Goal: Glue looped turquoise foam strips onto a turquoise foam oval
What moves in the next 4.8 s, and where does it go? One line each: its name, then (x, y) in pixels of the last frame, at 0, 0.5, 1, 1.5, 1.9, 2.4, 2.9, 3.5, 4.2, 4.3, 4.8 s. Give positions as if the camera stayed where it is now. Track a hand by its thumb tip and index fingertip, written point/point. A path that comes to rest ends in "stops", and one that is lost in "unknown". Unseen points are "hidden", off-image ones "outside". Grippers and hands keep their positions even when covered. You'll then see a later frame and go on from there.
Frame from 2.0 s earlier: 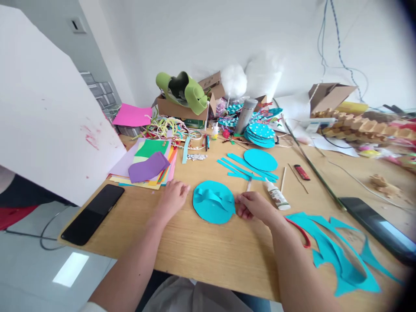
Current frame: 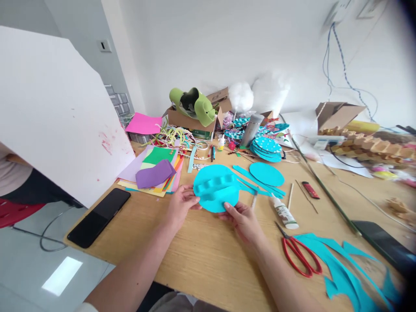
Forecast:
turquoise foam oval with looped strips: (216, 188) (219, 187) (218, 188) (217, 188) (217, 188) (219, 188) (219, 192) (221, 195) (219, 199) (218, 200) (216, 206)
left hand: (203, 197)/(196, 188) (205, 195)/(207, 203) (207, 200)/(206, 201) (207, 200)/(203, 205) (208, 200)/(202, 205) (207, 200)/(206, 201) (208, 203)/(207, 203) (209, 205)/(207, 207) (209, 206)/(204, 207) (208, 205)/(203, 207) (197, 199)/(193, 204)
right hand: (225, 204)/(220, 205) (227, 204)/(223, 204) (226, 204)/(223, 203) (226, 204)/(222, 204) (226, 205)/(221, 205) (228, 204)/(223, 204) (251, 193)/(241, 201) (243, 196)/(237, 200) (236, 201)/(233, 197) (234, 204)/(231, 195) (231, 209)/(235, 195)

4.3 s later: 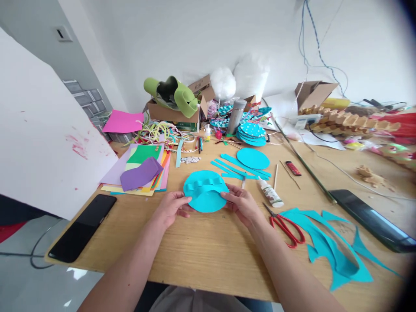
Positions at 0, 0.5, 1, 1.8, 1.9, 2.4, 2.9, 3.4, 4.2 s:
left hand: (197, 198)/(193, 200) (186, 194)/(183, 198) (205, 208)/(202, 204) (205, 209)/(205, 206) (205, 209)/(205, 206) (206, 213)/(207, 209) (203, 208)/(207, 202) (204, 210)/(205, 210) (202, 208)/(206, 199)
right hand: (221, 193)/(219, 184) (219, 198)/(224, 184) (225, 197)/(219, 188) (218, 206)/(209, 195) stops

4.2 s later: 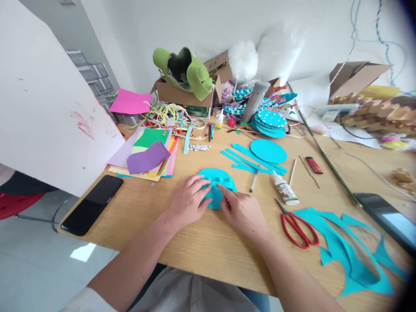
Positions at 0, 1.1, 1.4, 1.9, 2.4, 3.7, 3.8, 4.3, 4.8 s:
left hand: (210, 198)/(215, 190) (212, 194)/(217, 171) (209, 191)/(215, 170) (208, 189)/(216, 171) (208, 189)/(215, 172) (206, 189)/(213, 190) stops

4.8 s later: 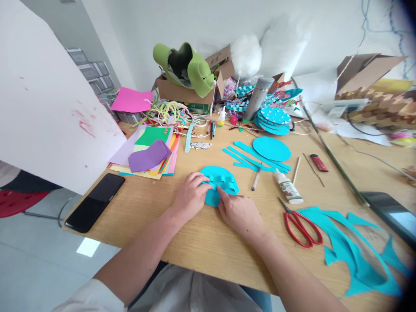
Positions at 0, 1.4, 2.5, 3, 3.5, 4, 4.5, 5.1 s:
left hand: (207, 188)/(213, 189) (212, 188)/(219, 185) (210, 188)/(220, 181) (207, 187)/(218, 183) (207, 189)/(215, 185) (209, 189)/(217, 185) (201, 190)/(217, 183) (209, 194)/(217, 189)
right hand: (223, 201)/(218, 188) (222, 192)/(222, 187) (230, 193)/(222, 179) (222, 194)/(218, 184) (210, 199)/(218, 185) (210, 199)/(218, 187) (210, 199)/(219, 188) (210, 199)/(219, 192)

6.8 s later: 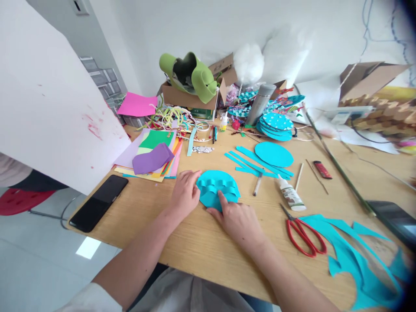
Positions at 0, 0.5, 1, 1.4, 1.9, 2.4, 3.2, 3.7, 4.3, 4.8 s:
left hand: (193, 185)/(204, 172) (195, 187)/(203, 174) (209, 203)/(206, 174) (209, 205)/(205, 174) (210, 205)/(205, 174) (210, 205)/(205, 174) (205, 198)/(202, 170) (221, 203)/(219, 188) (215, 204)/(207, 175) (225, 213)/(215, 189)
right hand: (210, 208)/(220, 192) (211, 208)/(220, 192) (215, 205)/(219, 192) (214, 205)/(220, 194) (213, 211)/(220, 193) (213, 206)/(219, 193) (221, 198)/(225, 185) (255, 180)/(245, 175) (244, 181)/(245, 167) (242, 182)/(243, 169)

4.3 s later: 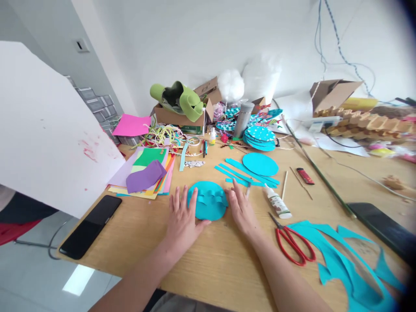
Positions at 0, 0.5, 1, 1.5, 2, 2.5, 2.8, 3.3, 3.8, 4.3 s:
left hand: (207, 218)/(197, 190) (217, 226)/(206, 202) (216, 223)/(206, 203) (215, 222)/(207, 203) stops
right hand: (232, 193)/(233, 179) (230, 194)/(231, 181) (228, 195)/(228, 182) (230, 197)/(228, 186) (221, 212)/(216, 202) (220, 214)/(214, 205) stops

